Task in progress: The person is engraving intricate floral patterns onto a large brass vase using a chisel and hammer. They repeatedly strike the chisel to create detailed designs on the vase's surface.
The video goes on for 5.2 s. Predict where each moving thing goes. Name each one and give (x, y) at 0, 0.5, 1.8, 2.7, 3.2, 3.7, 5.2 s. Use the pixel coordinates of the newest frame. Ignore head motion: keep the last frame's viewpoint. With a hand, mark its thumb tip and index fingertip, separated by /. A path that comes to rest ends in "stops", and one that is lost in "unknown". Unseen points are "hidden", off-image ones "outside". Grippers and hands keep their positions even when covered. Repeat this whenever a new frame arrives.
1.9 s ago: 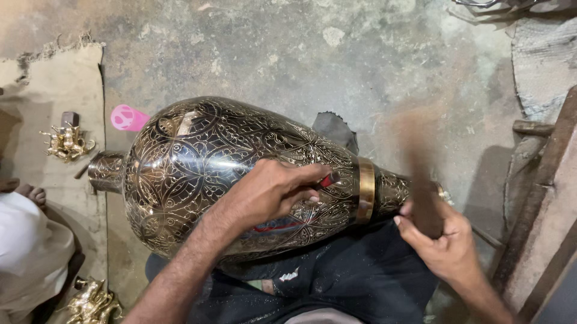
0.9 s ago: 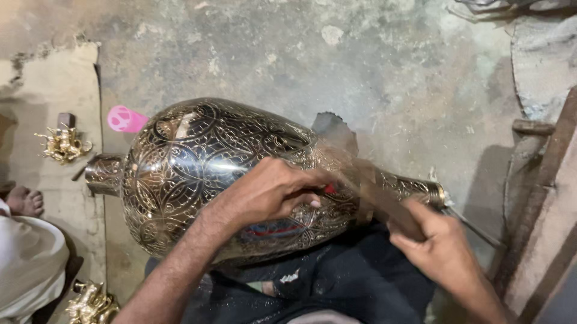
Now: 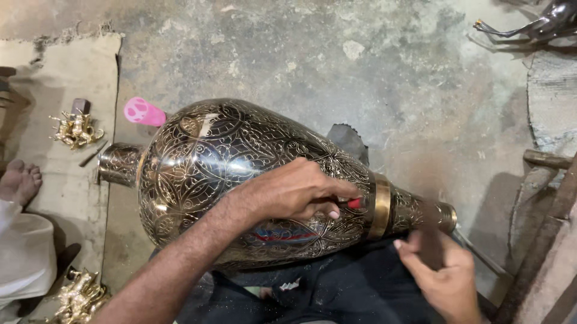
wooden stick mallet: (427, 214) (504, 209) (416, 199) (380, 215) (403, 223) (400, 236) (410, 242)
small chisel with red grip: (354, 202) (353, 204) (333, 176) (345, 209) (349, 214) stops
left hand: (340, 216)/(357, 197) (340, 221)/(359, 198) (328, 194)/(341, 174) (333, 217)/(349, 207) (337, 218)/(356, 205) (335, 222)/(355, 204) (338, 228)/(362, 213)
right hand: (397, 245)/(413, 242) (400, 249)/(415, 247) (407, 256)/(420, 234) (388, 264)/(398, 242) (390, 259)/(398, 246) (385, 266)/(393, 258) (381, 257)/(393, 256)

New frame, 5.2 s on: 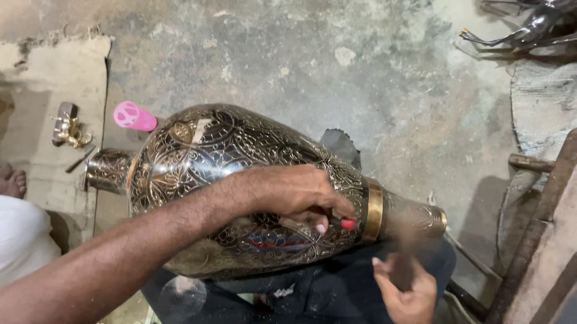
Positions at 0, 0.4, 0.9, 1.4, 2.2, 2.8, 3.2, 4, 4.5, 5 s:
wooden stick mallet: (406, 248) (399, 242) (467, 246) (461, 253) (390, 244) (381, 234) (418, 228) (366, 189) (370, 184) (371, 181)
small chisel with red grip: (348, 223) (349, 227) (348, 230) (345, 228) (344, 229) (345, 215) (338, 197) (311, 200) stops
left hand: (335, 235)/(359, 219) (335, 236)/(350, 221) (332, 239)/(353, 221) (326, 240)/(351, 223) (327, 239)/(355, 223) (329, 226)/(355, 207) (329, 213)/(341, 199) (305, 209)/(313, 187) (303, 210)/(308, 197) (303, 208)/(309, 195)
right hand: (377, 263)/(389, 262) (384, 278)/(393, 267) (380, 261)/(394, 261) (372, 268)/(379, 266) (389, 270)/(395, 267) (385, 273)/(391, 262) (392, 270)/(409, 257) (407, 229)/(411, 210) (432, 222)/(422, 202) (425, 221)/(416, 204)

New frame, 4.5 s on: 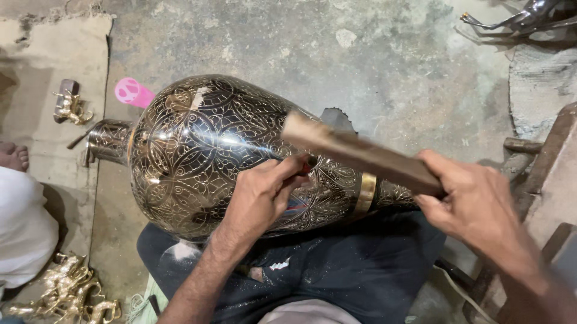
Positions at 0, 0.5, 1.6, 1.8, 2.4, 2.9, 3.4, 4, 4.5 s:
wooden stick mallet: (362, 156) (364, 152) (405, 140) (397, 140) (398, 153) (385, 158) (371, 161) (476, 129) (376, 177)
small chisel with red grip: (307, 166) (305, 166) (309, 170) (310, 171) (316, 173) (319, 170) (322, 172) (322, 173) (323, 177)
left hand: (298, 178)/(303, 164) (298, 176)/(304, 163) (292, 176)/(310, 161) (296, 179)/(310, 161) (306, 178)/(319, 160) (309, 182)/(317, 164) (308, 181)/(319, 170) (310, 185)/(320, 170) (303, 186)/(322, 171)
right hand: (419, 190)/(411, 172) (413, 188)/(405, 173) (396, 188)/(396, 178) (393, 192)/(393, 182) (394, 193)/(399, 182) (395, 198)/(397, 182) (397, 199)/(401, 183) (390, 198)/(397, 184) (395, 208)/(399, 197)

